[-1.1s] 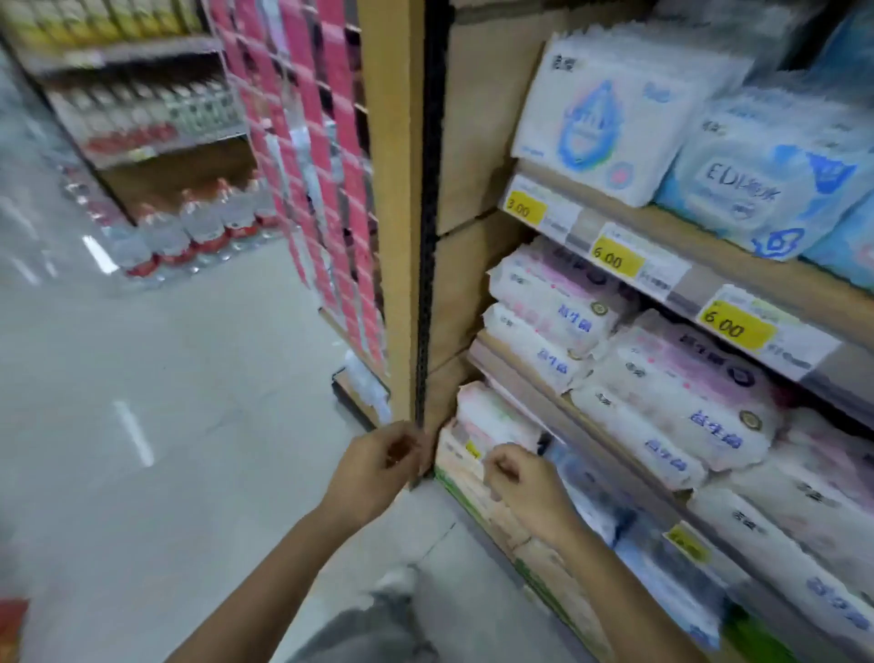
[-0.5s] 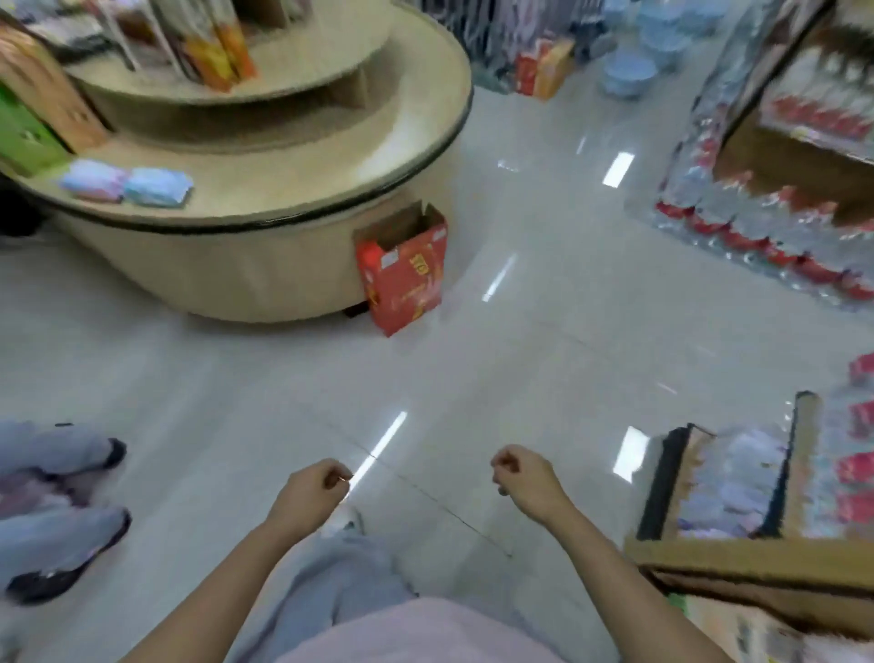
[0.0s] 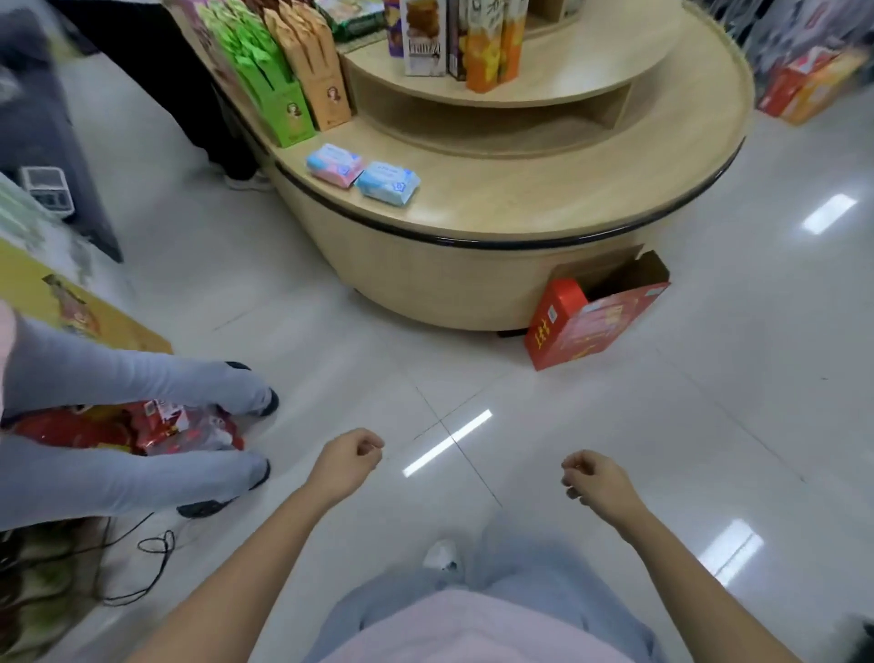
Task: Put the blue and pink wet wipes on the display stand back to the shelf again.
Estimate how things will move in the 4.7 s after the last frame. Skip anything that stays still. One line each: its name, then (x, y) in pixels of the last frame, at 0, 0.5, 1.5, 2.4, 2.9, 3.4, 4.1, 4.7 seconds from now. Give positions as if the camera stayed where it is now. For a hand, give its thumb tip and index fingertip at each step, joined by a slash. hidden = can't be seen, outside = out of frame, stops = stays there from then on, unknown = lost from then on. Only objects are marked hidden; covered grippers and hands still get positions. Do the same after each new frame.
pink and blue wet wipes pack: (335, 164) (335, 164) (335, 160) (335, 136) (393, 145) (517, 296) outside hidden
blue EDI wet wipes pack: (388, 182) (388, 182) (386, 185) (396, 138) (431, 187) (512, 383) outside hidden
left hand: (377, 452)/(382, 449) (341, 313)/(346, 306) (323, 145)/(308, 147) (340, 128)/(338, 128) (390, 131)/(404, 138) (516, 283)/(535, 288) outside unknown
right hand: (576, 477)/(566, 474) (500, 315)/(495, 319) (376, 165)/(407, 200) (385, 132)/(402, 140) (423, 186)/(441, 191) (507, 362)/(530, 397) outside unknown

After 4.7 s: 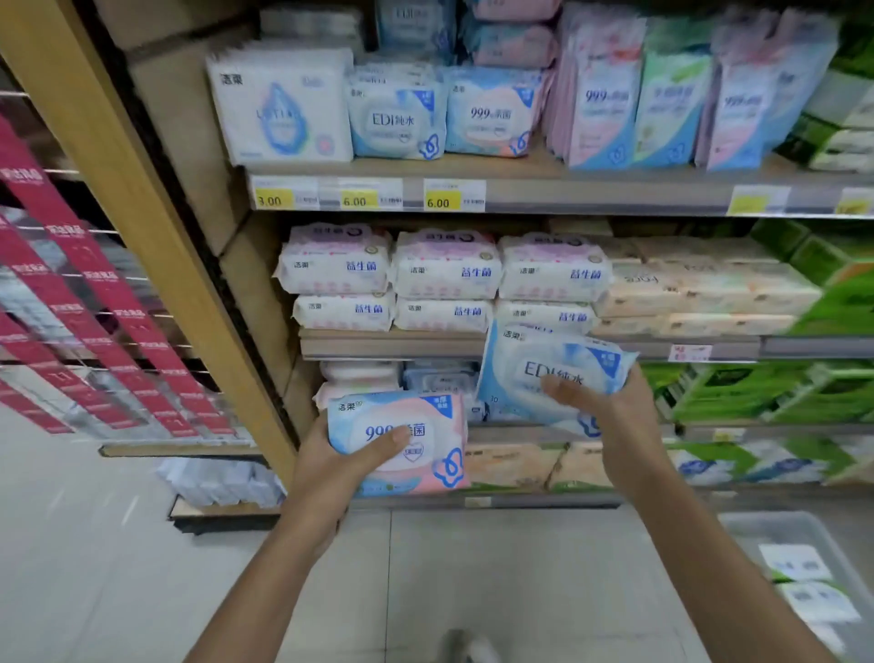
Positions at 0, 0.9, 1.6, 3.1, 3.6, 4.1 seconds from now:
pink and blue wet wipes pack: (397, 442) (350, 254) (359, 255) (520, 121) stops
blue EDI wet wipes pack: (553, 377) (403, 117) stops
left hand: (406, 437)/(388, 402) (360, 245)/(340, 240) (361, 243)/(348, 235) (514, 125)/(481, 86) (497, 138)/(477, 109) (483, 132)/(476, 99)
right hand: (539, 372)/(555, 334) (391, 123)/(442, 82) (391, 128)/(415, 83) (539, 123)/(562, 93) (540, 135)/(559, 104) (547, 137)/(565, 99)

